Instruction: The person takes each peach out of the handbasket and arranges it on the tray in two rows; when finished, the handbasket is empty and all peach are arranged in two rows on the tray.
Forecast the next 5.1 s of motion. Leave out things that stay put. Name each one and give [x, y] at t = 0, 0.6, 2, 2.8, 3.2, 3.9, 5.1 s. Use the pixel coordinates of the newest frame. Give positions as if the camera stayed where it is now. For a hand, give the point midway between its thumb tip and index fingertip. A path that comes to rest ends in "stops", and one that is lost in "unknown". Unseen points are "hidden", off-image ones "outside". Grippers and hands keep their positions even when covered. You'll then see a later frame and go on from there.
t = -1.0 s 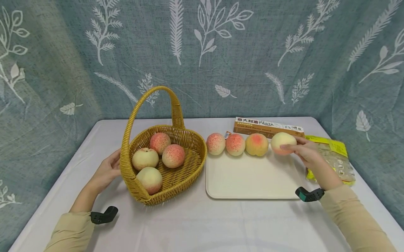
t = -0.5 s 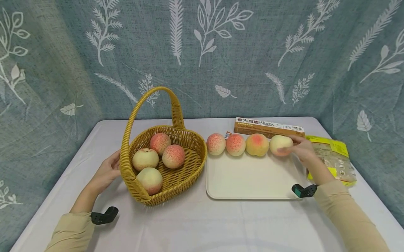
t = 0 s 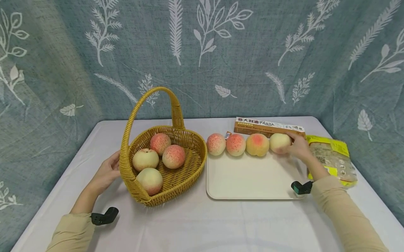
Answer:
right hand: [270, 139] [272, 138] [251, 125] [190, 133] [169, 140] [165, 148] [164, 147]

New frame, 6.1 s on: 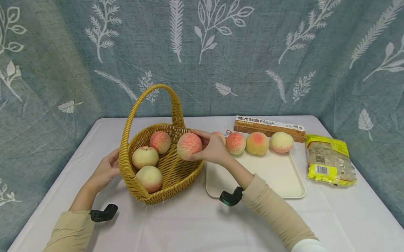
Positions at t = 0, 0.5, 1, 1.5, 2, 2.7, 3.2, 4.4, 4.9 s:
pink speckled peach: [189, 146] [197, 147] [212, 143] [222, 148] [220, 156] [217, 163] stops
right hand: [182, 143] [190, 143] [205, 140] [215, 144] [213, 152] [208, 158] [213, 155] [173, 155] [151, 168]

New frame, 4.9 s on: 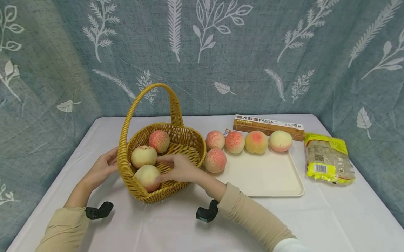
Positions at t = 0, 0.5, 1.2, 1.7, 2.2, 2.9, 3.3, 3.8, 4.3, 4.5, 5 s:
cream and red creased peach: [148, 178] [146, 178] [146, 178] [146, 177] [151, 172] [176, 158] [188, 151] [203, 151] [218, 151] [226, 150] [236, 151]
right hand: [150, 167] [140, 172] [140, 174] [141, 176] [145, 168] [169, 154] [182, 148] [197, 148] [212, 148] [219, 147] [229, 148]

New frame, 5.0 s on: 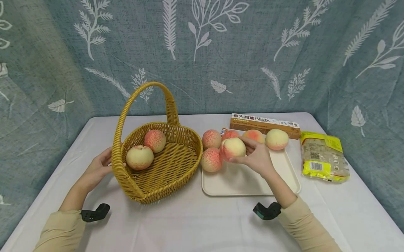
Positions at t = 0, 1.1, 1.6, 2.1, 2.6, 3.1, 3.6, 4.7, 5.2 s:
cream and red creased peach: [233, 150] [235, 160] [235, 160] [236, 161] [236, 161] [236, 161] [238, 160] [237, 160] [235, 161]
right hand: [226, 147] [228, 155] [228, 155] [229, 155] [227, 154] [228, 154] [230, 155] [229, 156] [231, 146]

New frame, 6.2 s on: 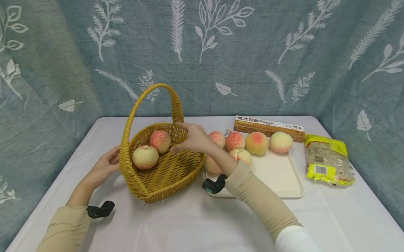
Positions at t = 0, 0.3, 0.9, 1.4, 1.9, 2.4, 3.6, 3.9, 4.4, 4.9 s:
yellowish peach with red blush: [145, 157] [145, 157] [144, 158] [156, 162] [165, 164] [167, 159] [204, 147] [219, 147] [240, 148] [263, 150]
right hand: [166, 136] [150, 141] [131, 154] [138, 158] [153, 159] [158, 157] [200, 145] [215, 145] [236, 146] [258, 148]

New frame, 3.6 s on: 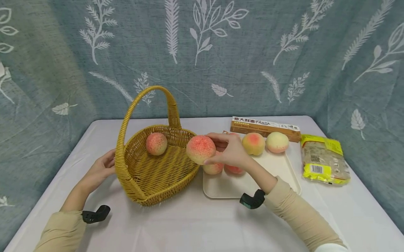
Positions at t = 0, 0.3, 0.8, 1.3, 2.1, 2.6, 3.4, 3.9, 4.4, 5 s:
yellowish peach with red blush: [201, 150] [215, 149] [237, 150] [259, 152] [261, 160] stops
right hand: [196, 148] [211, 148] [233, 148] [254, 149] [254, 158] [253, 160] [252, 158] [251, 145] [229, 132] [181, 126]

